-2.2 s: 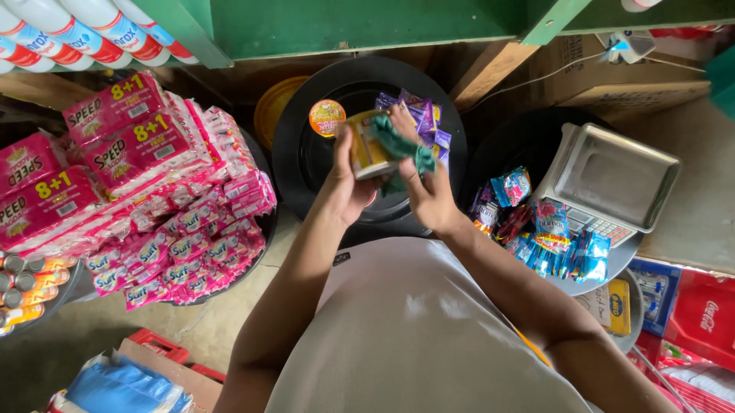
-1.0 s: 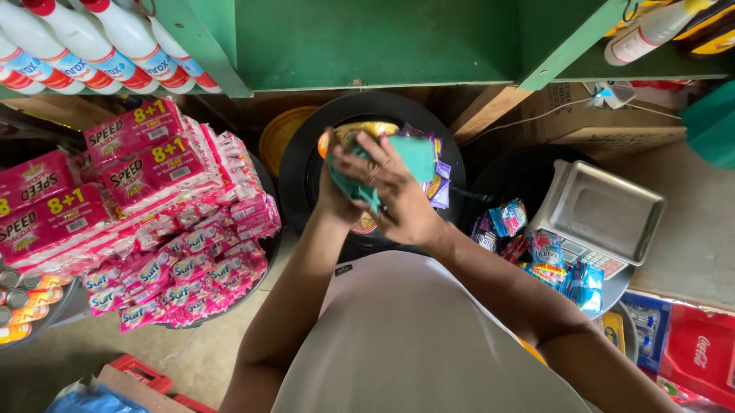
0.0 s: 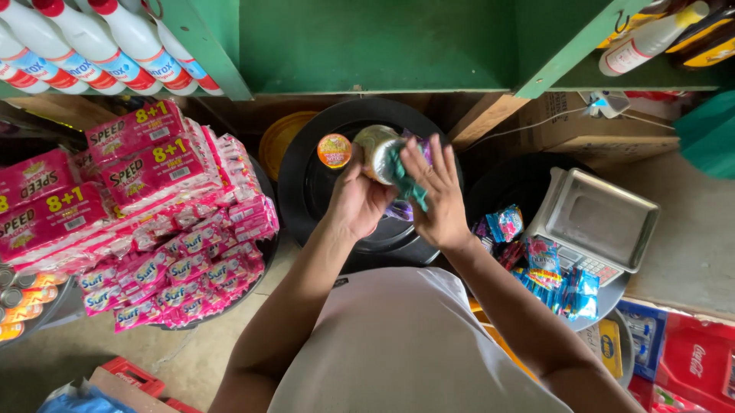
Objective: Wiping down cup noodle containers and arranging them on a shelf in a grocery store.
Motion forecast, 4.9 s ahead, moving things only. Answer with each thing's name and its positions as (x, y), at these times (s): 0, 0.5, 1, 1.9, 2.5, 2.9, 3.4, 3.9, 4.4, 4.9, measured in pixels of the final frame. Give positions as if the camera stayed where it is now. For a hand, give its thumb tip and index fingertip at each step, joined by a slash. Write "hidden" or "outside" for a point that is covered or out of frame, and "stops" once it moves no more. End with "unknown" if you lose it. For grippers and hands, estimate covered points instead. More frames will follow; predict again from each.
yellow noodle cup: (377, 153) (358, 144) (365, 162) outside outside outside outside outside hidden hidden
green cleaning cloth: (405, 176) (424, 196) (420, 189) (440, 48) outside outside outside outside (420, 91) (399, 210)
white noodle cup with red lid: (368, 225) (368, 225) (368, 225) (368, 225) (368, 225) (368, 225) (368, 225) (368, 225) (368, 225) (344, 217)
left hand: (350, 144)/(387, 141) (335, 143)/(349, 122) (348, 163)/(366, 147) (371, 74)/outside outside outside outside outside (309, 76)/(296, 58) (359, 239)/(332, 202)
right hand: (411, 201)/(395, 151) (434, 183)/(427, 163) (403, 173)/(405, 170) (395, 55)/(398, 48) outside outside outside outside (391, 75)/(394, 56) (406, 184)/(394, 183)

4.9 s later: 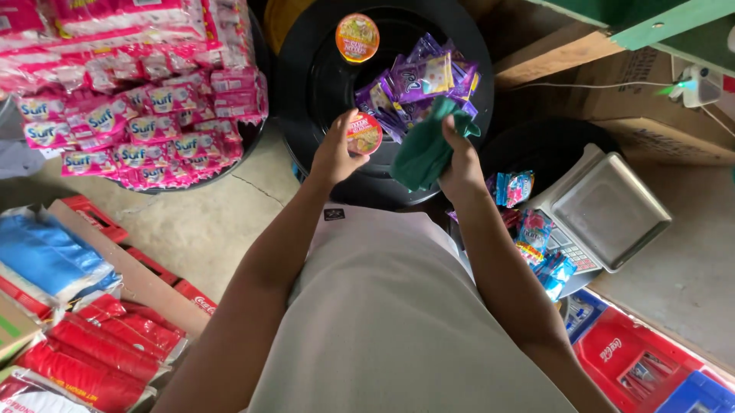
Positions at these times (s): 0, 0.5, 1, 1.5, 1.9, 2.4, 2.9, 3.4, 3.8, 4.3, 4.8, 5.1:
green cleaning cloth: (428, 147) (400, 81) (398, 64) (427, 23) (449, 24) (420, 52) (404, 59) (476, 70) (403, 44) (397, 68) (410, 46) (436, 34)
white noodle cup with red lid: (362, 134) (371, 100) (365, 69) (396, 60) (403, 65) (391, 77) (385, 76) (390, 26) (375, 72) (383, 28) (387, 38) (390, 45)
left hand: (369, 164)/(352, 112) (360, 88)/(385, 77) (363, 50)/(394, 49) (366, 31)/(404, 39) (402, 55)/(401, 32) (406, 116)/(396, 30) (407, 104)/(399, 21) (392, 48)/outside (350, 24)/(391, 21) (341, 15)/(398, 31) (349, 6)/(397, 18) (349, 5)/(414, 20)
right hand: (450, 119)/(434, 113) (395, 104)/(396, 78) (380, 86)/(394, 36) (409, 60)/(420, 5) (440, 32)/(437, 4) (409, 70)/(410, 23) (395, 86)/(401, 26) (503, 65)/(472, 61) (396, 67)/(396, 11) (360, 110)/(349, 57) (382, 81)/(373, 27) (418, 62)/(412, 20)

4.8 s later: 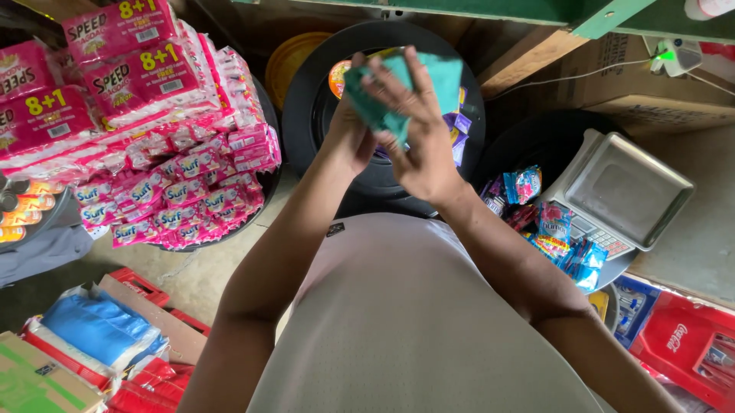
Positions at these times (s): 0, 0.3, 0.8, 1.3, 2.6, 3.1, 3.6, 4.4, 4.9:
green cleaning cloth: (402, 92) (421, 75) (415, 82) (408, 106) (440, 141) (439, 145) (459, 135) outside outside
white noodle cup with red lid: (380, 87) (383, 92) (374, 85) (378, 67) (368, 80) (386, 96) (419, 100) outside hidden
left hand: (343, 67)/(384, 64) (343, 67)/(399, 63) (328, 63)/(386, 59) (346, 63)/(385, 61) (332, 77)/(395, 63) (344, 89)/(399, 85) (380, 100)/(392, 84) outside outside
right hand: (384, 125)/(368, 83) (411, 102)/(399, 68) (406, 107)/(393, 64) (388, 136)/(380, 86) (487, 95)/(449, 85) (420, 119)/(431, 99) (430, 123)/(441, 100) outside outside

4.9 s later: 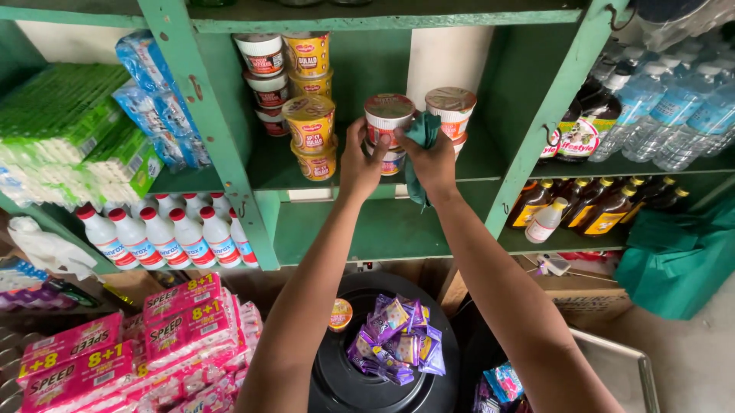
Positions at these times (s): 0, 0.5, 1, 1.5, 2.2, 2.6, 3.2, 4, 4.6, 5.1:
green cleaning cloth: (420, 147) (440, 187) (423, 345) (430, 378) (413, 366) (368, 346) (299, 404) (297, 403) (384, 380) (405, 375)
white noodle cup with orange lid: (339, 314) (339, 314) (339, 314) (339, 314) (341, 347) (333, 363) (261, 411) (247, 404) (328, 384) (394, 368)
left hand: (388, 137)/(366, 117) (382, 197)/(360, 168) (321, 361)/(315, 345) (335, 355)/(310, 324) (336, 367)/(349, 363) (324, 369)/(348, 360) (295, 401)/(313, 387) (285, 379)/(320, 372) (333, 362)/(382, 350) (352, 353)/(387, 336)
right hand: (398, 134)/(408, 124) (416, 176)/(427, 161) (424, 303)/(421, 307) (436, 357)/(428, 360) (411, 356)/(401, 362) (364, 360)/(355, 353) outside/(299, 388) outside/(284, 396) (373, 412)/(365, 374) (403, 412)/(380, 377)

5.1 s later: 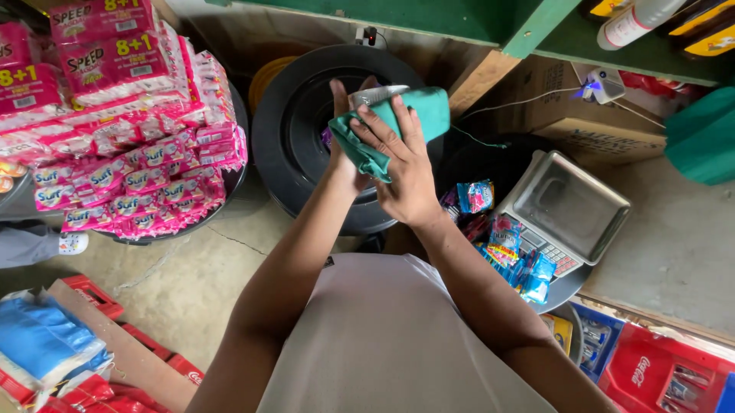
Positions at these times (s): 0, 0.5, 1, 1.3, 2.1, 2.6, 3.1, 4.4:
green cleaning cloth: (388, 128) (375, 105) (345, 71) (319, 86) (367, 67) (338, 91) (296, 126) (352, 179)
white noodle cup with orange lid: (374, 101) (322, 88) (308, 72) (287, 44) (305, 67) (288, 71) (254, 70) (268, 129)
left hand: (331, 90)/(381, 82) (271, 85)/(340, 72) (280, 61)/(333, 64) (254, 44)/(313, 55) (325, 103)/(292, 28) (310, 97)/(288, 33) (267, 100)/(243, 44) (252, 116)/(264, 108)
right hand: (375, 166)/(357, 123) (371, 118)/(361, 94) (320, 96)/(319, 46) (298, 108)/(284, 49) (341, 80)/(342, 46) (292, 116)/(284, 52) (273, 149)/(253, 109) (279, 149)/(300, 122)

